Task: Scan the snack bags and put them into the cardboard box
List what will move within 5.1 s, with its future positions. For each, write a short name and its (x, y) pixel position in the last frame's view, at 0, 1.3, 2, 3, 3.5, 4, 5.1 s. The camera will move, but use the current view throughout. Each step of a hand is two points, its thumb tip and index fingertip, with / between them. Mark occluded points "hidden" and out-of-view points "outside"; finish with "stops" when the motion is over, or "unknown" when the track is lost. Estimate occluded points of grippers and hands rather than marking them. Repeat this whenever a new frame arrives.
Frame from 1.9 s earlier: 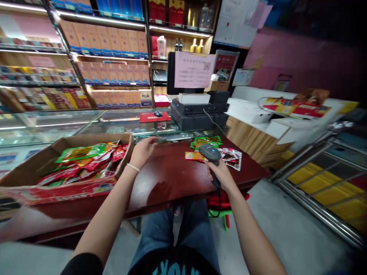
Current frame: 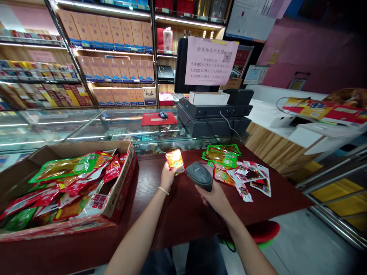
black handheld barcode scanner: (201, 179) (174, 168) (221, 171) (287, 182) (264, 170) (204, 157) (193, 164)
red-edged orange snack bag: (175, 160) (88, 167) hidden hidden hidden hidden hidden
white snack bag with red print: (241, 175) (241, 175) (241, 175) (245, 170) (210, 159) (165, 157) (165, 164)
left hand: (178, 167)/(175, 160) (96, 170)/(102, 162) (189, 170)/(192, 163) (241, 177)/(243, 173) (207, 161)/(206, 159) (163, 159)/(164, 158) (164, 166)/(163, 164)
right hand: (195, 186)/(198, 182) (166, 174)/(171, 176) (215, 174)/(218, 176) (279, 182)/(280, 187) (255, 172)/(255, 177) (199, 160)/(199, 161) (190, 170)/(192, 165)

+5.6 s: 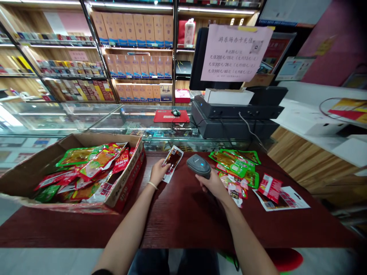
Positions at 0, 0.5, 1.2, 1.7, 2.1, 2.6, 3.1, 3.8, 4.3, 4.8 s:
black handheld barcode scanner: (200, 167) (205, 165) (188, 167) (238, 181) (292, 201) (279, 194) (210, 162) (199, 165) (199, 164) (191, 168)
white snack bag with red print: (171, 163) (167, 142) (88, 160) stops
small white and red snack packet: (236, 196) (236, 196) (236, 196) (236, 196) (236, 196) (224, 188) (172, 165) (166, 163) (167, 161) (165, 158)
left hand: (170, 165)/(169, 163) (161, 151)/(164, 145) (85, 152)/(88, 147) (179, 161)/(178, 154) (244, 198)/(240, 183) (229, 188)/(227, 181) (173, 164)/(173, 160) (164, 158)/(169, 159) (166, 159)/(166, 157) (163, 159)/(160, 163)
right hand: (196, 175)/(198, 170) (194, 170)/(200, 172) (179, 172)/(185, 176) (230, 185)/(232, 187) (280, 201)/(281, 204) (268, 195)/(270, 198) (205, 165)/(204, 166) (194, 167)/(195, 168) (194, 167)/(195, 168) (187, 174)/(190, 170)

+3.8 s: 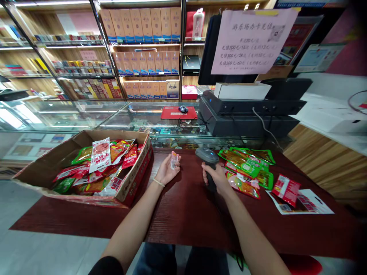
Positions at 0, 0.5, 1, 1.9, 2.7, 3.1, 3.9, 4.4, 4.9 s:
black handheld barcode scanner: (208, 163) (209, 161) (200, 166) (212, 159) (223, 172) (287, 194) (302, 196) (239, 163) (213, 163)
small white and red snack packet: (174, 160) (175, 158) (173, 155) (173, 143) hidden hidden hidden hidden hidden
green-edged snack bag: (240, 163) (240, 163) (240, 163) (240, 163) (240, 163) (240, 163) (240, 167) (181, 153) (174, 153)
left hand: (172, 155)/(177, 156) (174, 156)/(174, 153) (171, 156)/(168, 160) (168, 145)/(166, 145) (148, 148)/(151, 144) (229, 163)/(233, 159) (230, 169)/(234, 166) (185, 155)/(184, 154) (178, 154)/(176, 151)
right hand: (203, 165)/(204, 166) (203, 165)/(205, 166) (196, 172)/(199, 167) (204, 164)/(207, 173) (214, 177)/(218, 179) (276, 193)/(277, 198) (291, 195)/(291, 201) (230, 165)/(230, 166) (207, 167)/(212, 170)

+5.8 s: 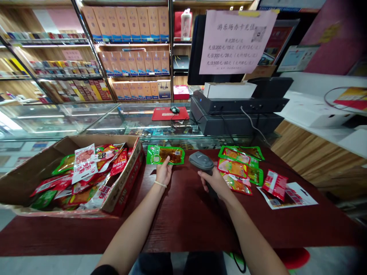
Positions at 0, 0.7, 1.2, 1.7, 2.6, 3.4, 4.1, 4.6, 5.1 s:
black handheld barcode scanner: (202, 166) (197, 165) (204, 173) (265, 182) (292, 191) (198, 163) (194, 167) (202, 163) (188, 165)
green-edged snack bag: (166, 155) (114, 142) (99, 157) stops
red-edged orange snack bag: (232, 167) (232, 167) (232, 167) (232, 167) (234, 168) (168, 155) (169, 156) (169, 148) (106, 160)
left hand: (170, 157)/(168, 156) (89, 157)/(93, 143) (108, 162)/(113, 155) (217, 175)/(219, 168) (233, 168)/(233, 164) (168, 160)/(167, 156) (168, 160)/(168, 156) (163, 152)/(163, 148) (82, 163)/(91, 147)
right hand: (198, 171)/(202, 172) (186, 172)/(191, 178) (196, 178)/(199, 179) (256, 185)/(257, 190) (282, 191)/(282, 198) (193, 168)/(196, 168) (190, 176)/(194, 173) (196, 167)/(197, 173) (180, 170)/(182, 172)

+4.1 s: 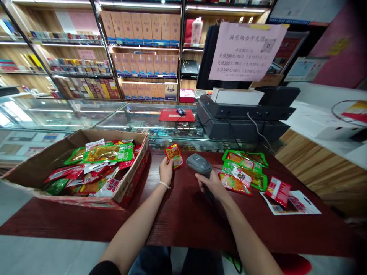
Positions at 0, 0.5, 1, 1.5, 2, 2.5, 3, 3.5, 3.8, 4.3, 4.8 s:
black handheld barcode scanner: (200, 167) (208, 164) (196, 164) (209, 169) (278, 188) (289, 193) (256, 173) (210, 160) (208, 164) stops
red-edged orange snack bag: (174, 156) (176, 147) (116, 154) (116, 158) (116, 163) stops
red-edged orange snack bag: (235, 184) (235, 184) (235, 184) (235, 184) (235, 184) (241, 185) (191, 162) (178, 156) stops
left hand: (174, 159)/(174, 155) (172, 150)/(171, 146) (97, 154)/(106, 141) (131, 153)/(135, 145) (228, 183)/(230, 176) (241, 193)/(239, 189) (190, 158)/(189, 163) (181, 160)/(178, 155) stops
right hand: (196, 175)/(199, 173) (202, 166)/(203, 173) (189, 167)/(190, 170) (201, 173)/(203, 174) (267, 189)/(268, 197) (279, 193)/(280, 200) (249, 175)/(249, 182) (205, 163)/(209, 163) (204, 170)/(207, 165) (205, 169)/(208, 170) (205, 170)/(206, 172)

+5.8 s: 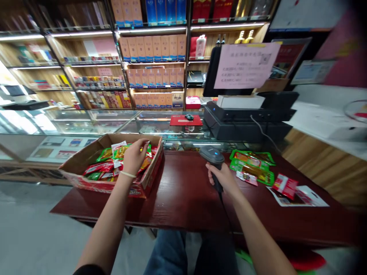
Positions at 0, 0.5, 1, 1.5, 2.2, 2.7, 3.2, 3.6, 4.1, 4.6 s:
black handheld barcode scanner: (212, 160) (276, 175) (297, 185) (250, 168) (212, 163) (213, 162) (217, 162) (214, 162) (239, 162) (294, 176)
red-edged orange snack bag: (138, 149) (134, 159) (134, 159) (134, 159) (134, 159) (134, 159) (134, 159) (134, 159) (134, 159) hidden
small white and red snack packet: (247, 177) (247, 177) (254, 180) (202, 160) (187, 155) (187, 155) (167, 138) hidden hidden hidden
left hand: (149, 144)/(150, 141) (229, 168)/(232, 165) (259, 186)/(253, 180) (202, 155)/(203, 157) (190, 155)/(188, 152) (189, 156)/(188, 154) (166, 140)/(167, 136) (143, 145)/(146, 141) (192, 147)/(195, 144) (253, 174)/(255, 167)
right hand: (207, 164)/(209, 167) (267, 177)/(268, 180) (286, 184)/(289, 191) (244, 170)/(245, 172) (209, 168)/(211, 169) (209, 167)/(212, 168) (211, 166)/(212, 170) (209, 165)/(210, 167) (234, 165)/(234, 167) (284, 175)/(285, 181)

